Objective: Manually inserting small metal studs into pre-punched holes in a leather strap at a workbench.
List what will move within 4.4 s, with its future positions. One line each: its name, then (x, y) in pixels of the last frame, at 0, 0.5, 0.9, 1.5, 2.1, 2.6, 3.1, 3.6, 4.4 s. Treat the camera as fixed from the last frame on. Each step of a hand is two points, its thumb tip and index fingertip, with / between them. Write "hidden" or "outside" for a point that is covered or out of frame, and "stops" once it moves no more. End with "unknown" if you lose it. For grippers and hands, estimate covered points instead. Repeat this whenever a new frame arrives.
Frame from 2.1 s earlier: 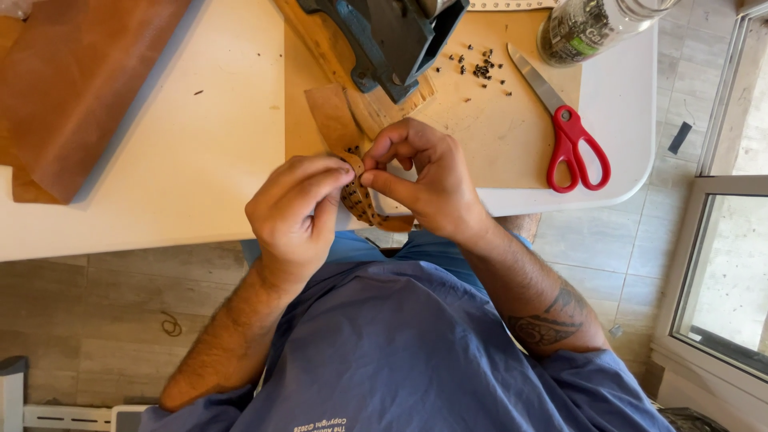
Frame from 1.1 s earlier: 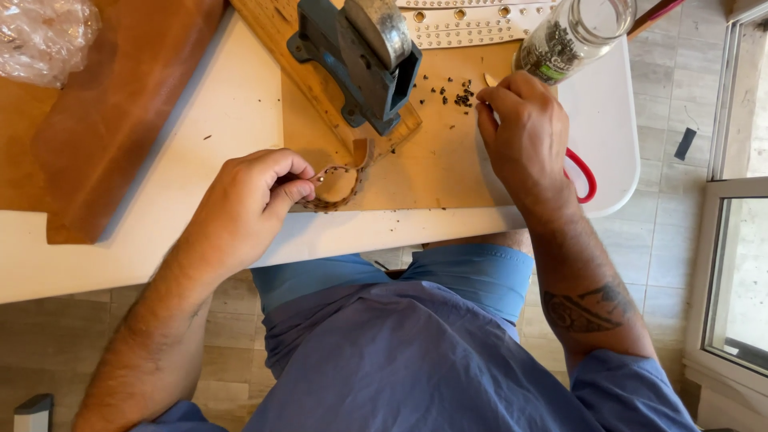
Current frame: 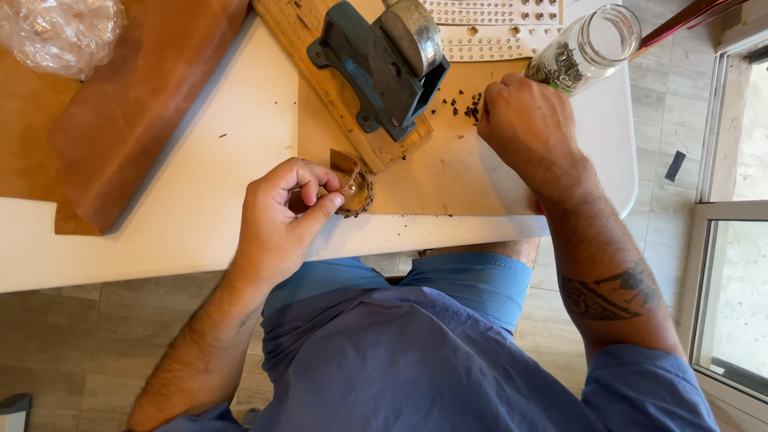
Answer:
studded brown leather strap: (353, 188) (372, 187) (371, 185) (370, 185) (372, 183) (371, 179) (372, 181) (367, 187) (363, 186)
left hand: (338, 196)/(307, 206) (364, 190)/(334, 209) (370, 188)/(342, 223) (369, 187)/(348, 223) (370, 187)/(350, 226) (371, 186)/(354, 227) (380, 188)/(365, 232) (348, 190)/(331, 215) (344, 193)/(320, 207)
right hand: (499, 102)/(504, 117) (406, 185)/(408, 185) (380, 186)/(380, 188) (379, 186)/(382, 190) (377, 185)/(382, 188) (385, 188)/(391, 180) (387, 188)/(394, 178) (492, 104)/(488, 107) (470, 89)/(473, 94)

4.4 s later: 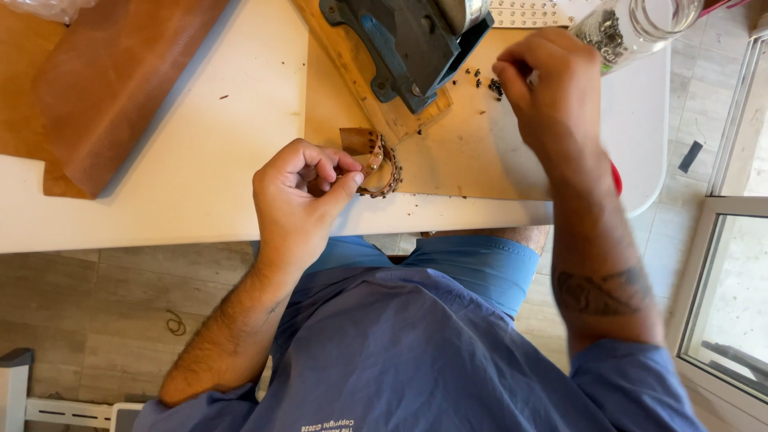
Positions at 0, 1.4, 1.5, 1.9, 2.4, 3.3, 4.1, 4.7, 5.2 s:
studded brown leather strap: (379, 166) (413, 171) (414, 171) (417, 177) (423, 180) (416, 181) (408, 181) stops
left hand: (358, 172)/(331, 186) (413, 176)/(382, 193) (417, 177)/(384, 197) (422, 178)/(391, 189) (431, 181)/(401, 191) (419, 165)/(410, 184) (403, 161)/(404, 170) (397, 161)/(387, 157) (401, 161)/(393, 155)
right hand: (500, 64)/(504, 70) (414, 178)/(416, 173) (414, 181)/(416, 174) (418, 185)/(421, 178) (422, 185)/(429, 184) (407, 180)/(415, 178) (405, 170)/(407, 171) (398, 178)/(401, 165) (397, 177)/(402, 169)

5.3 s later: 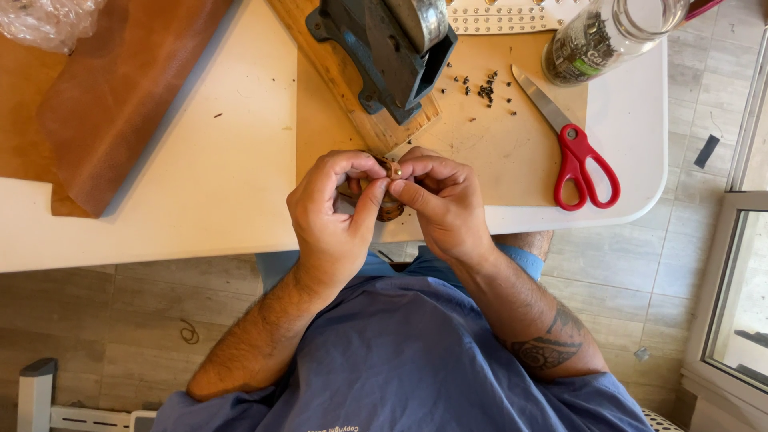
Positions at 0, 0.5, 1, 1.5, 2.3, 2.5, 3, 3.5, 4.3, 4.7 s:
studded brown leather strap: (390, 188) (395, 182) (389, 167) (393, 175) (390, 181) (391, 191) (387, 186) (389, 173) stops
left hand: (383, 170)/(375, 166) (393, 177)/(393, 165) (388, 172)/(406, 175) (390, 172)/(405, 172) (372, 174)/(374, 145) (380, 179)/(382, 147) (401, 209)/(395, 193) (386, 184)/(388, 171) (394, 172)/(396, 173) (397, 171)/(394, 169)
right hand: (382, 186)/(389, 177) (389, 179)/(396, 176) (392, 183)/(399, 183) (398, 175)/(400, 175) (512, 78)/(499, 79) (505, 80)/(502, 73) (507, 67)/(507, 81) (421, 171)/(423, 172) (403, 177)/(404, 177) (397, 178)/(405, 174)

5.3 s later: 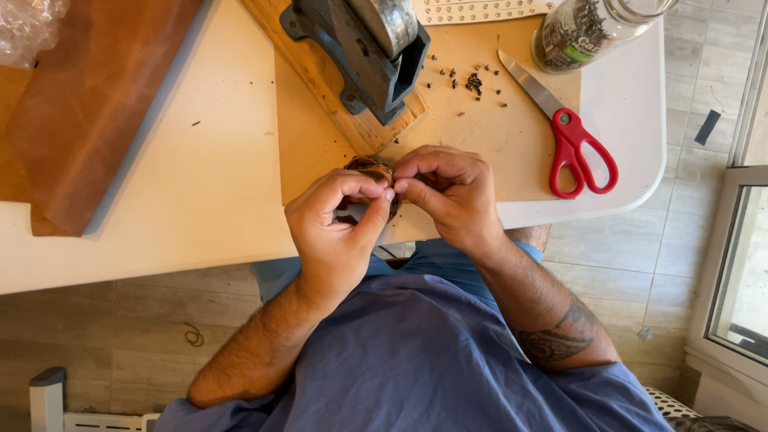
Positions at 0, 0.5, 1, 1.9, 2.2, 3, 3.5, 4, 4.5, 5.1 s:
studded brown leather strap: (378, 178) (378, 175) (361, 186) (371, 191) (379, 192) (377, 196) (382, 196) (380, 186) stops
left hand: (390, 183)/(381, 190) (389, 182)/(383, 177) (347, 192)/(337, 165) (366, 185)/(341, 180) (383, 183)/(362, 181) (383, 183)/(373, 185) (379, 183)/(378, 185) (382, 190)/(383, 190) (373, 185)/(376, 186) (374, 182)/(375, 179)
right hand: (390, 183)/(397, 180) (389, 177)/(396, 174) (481, 67)/(483, 65) (397, 174)/(400, 175) (392, 176)/(391, 179) (385, 201)/(391, 189) (391, 188)/(385, 182) (391, 184)/(387, 181) (386, 194)/(386, 183) (386, 194)/(384, 184)

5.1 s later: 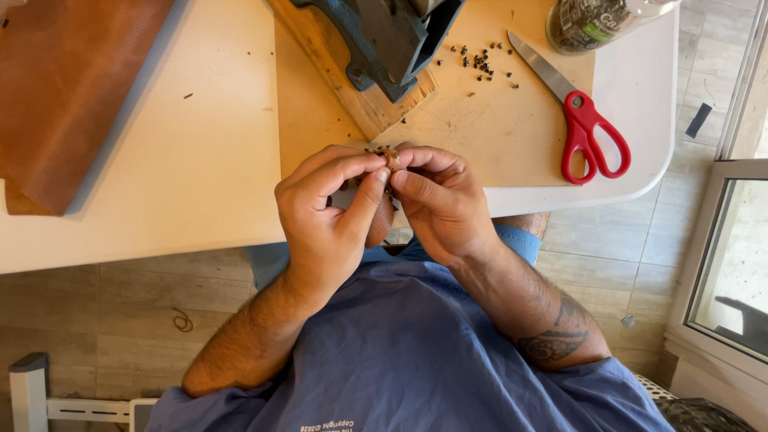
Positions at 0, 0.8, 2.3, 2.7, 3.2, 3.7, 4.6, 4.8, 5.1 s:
studded brown leather strap: (388, 172) (389, 168) (380, 170) (388, 160) (385, 154) (390, 152) (375, 167) stops
left hand: (384, 163)/(386, 159) (393, 172)/(400, 172) (366, 158)/(371, 164) (386, 162)/(385, 160) (383, 162)/(388, 163) (397, 164)/(404, 164) (351, 167)/(343, 147) (351, 167)/(344, 149) (348, 166)/(345, 172)
right hand: (394, 176)/(392, 165) (401, 178)/(402, 177) (411, 148)/(419, 150) (396, 165)/(400, 163) (394, 166)/(395, 160) (398, 170)/(402, 166) (478, 54)/(488, 52) (489, 54)/(485, 52) (489, 50)/(499, 57)

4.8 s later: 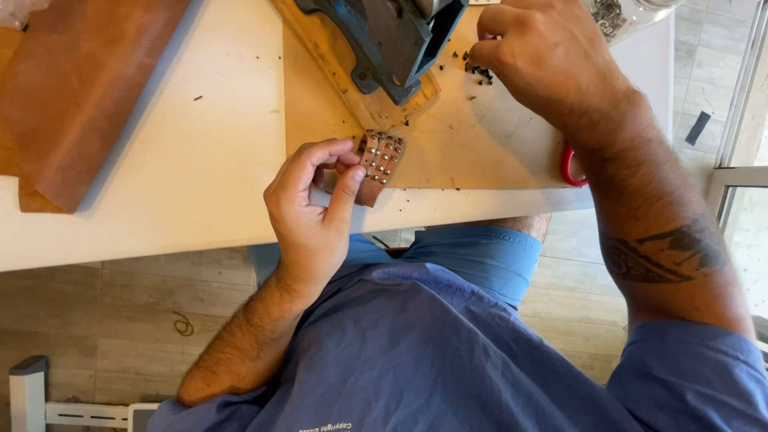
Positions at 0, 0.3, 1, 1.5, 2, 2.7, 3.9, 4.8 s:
studded brown leather strap: (377, 164) (376, 165) (376, 166) (381, 167) (393, 167) (393, 166) (367, 166) (361, 172)
left hand: (356, 164)/(348, 146) (353, 162)/(350, 168) (353, 167)/(352, 170) (363, 166)/(346, 170) (395, 168)/(370, 174) (399, 175)/(378, 187) (360, 160)/(361, 162) (353, 169)/(356, 176)
right hand: (489, 58)/(486, 56) (489, 54)/(499, 61) (501, 51)/(501, 55) (494, 72)/(490, 82) (401, 171)/(405, 169) (393, 182)/(405, 180) (460, 108)/(462, 112) (506, 68)/(502, 66)

